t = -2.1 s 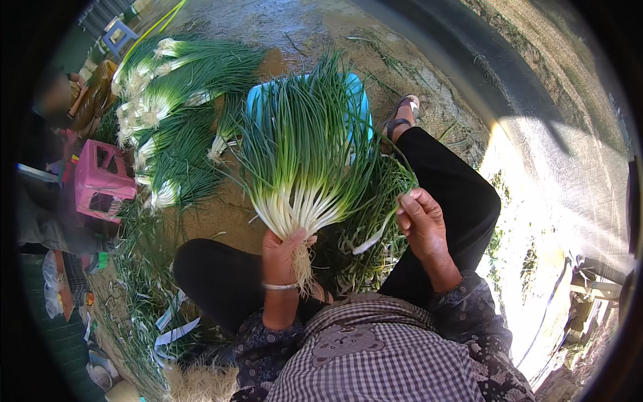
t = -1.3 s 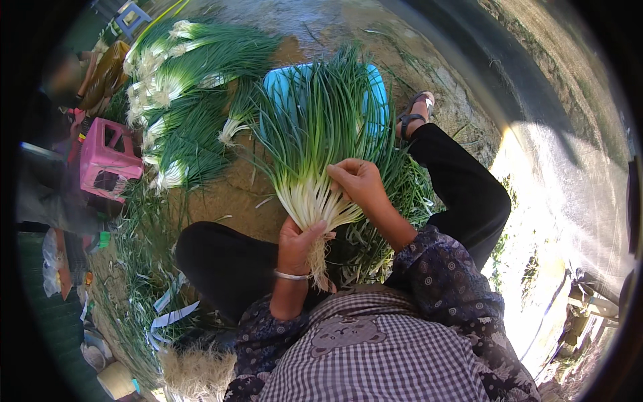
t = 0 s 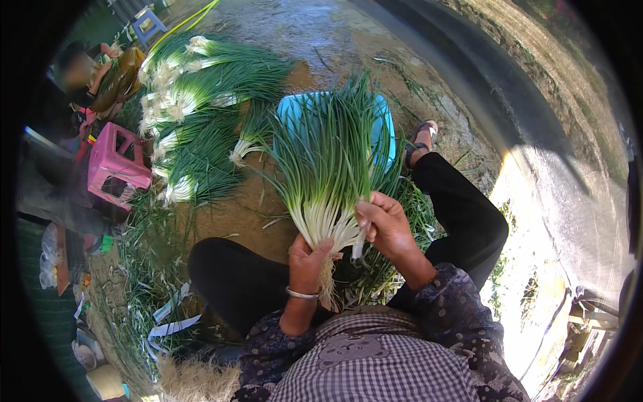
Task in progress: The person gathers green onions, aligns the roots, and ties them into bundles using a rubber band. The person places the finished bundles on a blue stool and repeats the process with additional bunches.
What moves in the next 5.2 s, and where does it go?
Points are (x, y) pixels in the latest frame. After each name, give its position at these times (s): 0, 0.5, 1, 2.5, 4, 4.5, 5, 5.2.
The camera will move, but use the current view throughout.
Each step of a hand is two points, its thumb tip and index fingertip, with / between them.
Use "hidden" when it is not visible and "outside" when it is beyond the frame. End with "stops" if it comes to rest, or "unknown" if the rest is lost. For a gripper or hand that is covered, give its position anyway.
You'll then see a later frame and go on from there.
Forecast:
large bunch of green onions: (323, 181) (328, 178) (330, 184) (321, 186) (325, 181) (279, 14) outside (329, 46)
left hand: (330, 240)/(325, 226) (316, 238)/(313, 222) (330, 248)/(330, 232) (315, 241)/(319, 229) (297, 234)/(302, 222) (204, 25)/(224, 13) outside (299, 89)/(306, 83)
right hand: (362, 202)/(364, 213) (366, 272)/(374, 263) (368, 234)/(369, 232) (342, 185)/(343, 182) (386, 243)/(386, 247) (364, 263)/(363, 257) (357, 263)/(355, 253) (372, 239)/(374, 224)

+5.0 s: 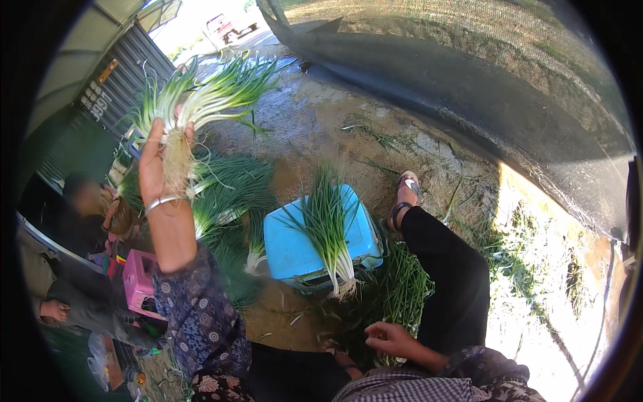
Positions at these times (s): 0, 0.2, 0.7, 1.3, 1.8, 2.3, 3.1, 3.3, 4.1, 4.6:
large bunch of green onions: (196, 100) (270, 177) (317, 238) (321, 270) (328, 277) (330, 279) (331, 281) (329, 287) (343, 318) (202, 330)
small bunch of green onions: (330, 233) (330, 233) (340, 253) (345, 291) (354, 310) hidden hidden hidden hidden hidden
left hand: (156, 122)/(169, 111) (259, 229)/(266, 217) (324, 286)/(321, 277) (325, 312)/(328, 303) (327, 316)/(337, 309) (332, 325)/(338, 319) (364, 340)/(355, 323) (373, 342)/(360, 326) (394, 345)/(393, 315) (154, 334)/(154, 320)
right hand: (367, 342)/(366, 333) (373, 321)/(375, 306) (346, 278)/(348, 268) (349, 313)/(348, 307) (354, 332)/(354, 327) (349, 333)/(347, 325) (347, 327)/(353, 306) (338, 336)/(345, 307) (391, 377)/(400, 338) (351, 304)/(347, 293)

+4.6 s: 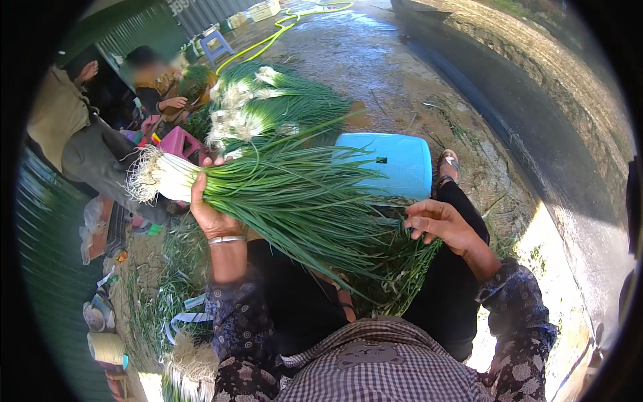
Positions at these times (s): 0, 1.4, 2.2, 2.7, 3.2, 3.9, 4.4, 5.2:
large bunch of green onions: (256, 191) (237, 219) outside outside outside outside outside outside
left hand: (201, 175)/(209, 162) (196, 210)/(201, 201) outside (222, 401)/outside (216, 401)/outside outside outside outside
right hand: (415, 220)/(409, 213) (359, 222)/(360, 221) (442, 202)/(444, 200) (444, 208)/(444, 208) (439, 203)/(442, 203) (439, 200)/(443, 201) (454, 188)/(456, 185) outside/(205, 401)

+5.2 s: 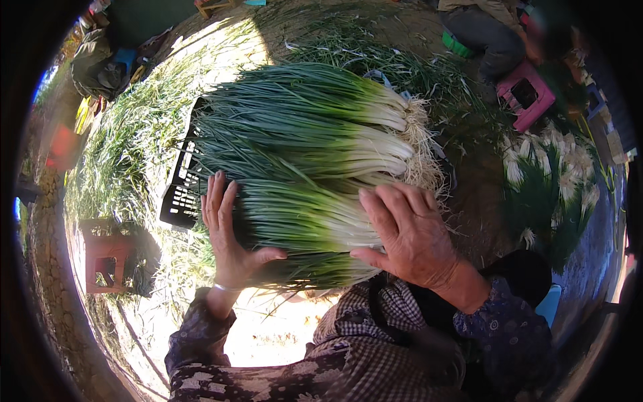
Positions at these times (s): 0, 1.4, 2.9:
large bunch of green onions: (316, 216) (303, 214) (303, 214)
left hand: (290, 252)/(232, 182) (271, 256)/(252, 233) (252, 243)/(217, 184)
right hand: (364, 252)/(364, 191) (368, 255)/(354, 229) (461, 247)/(477, 219)

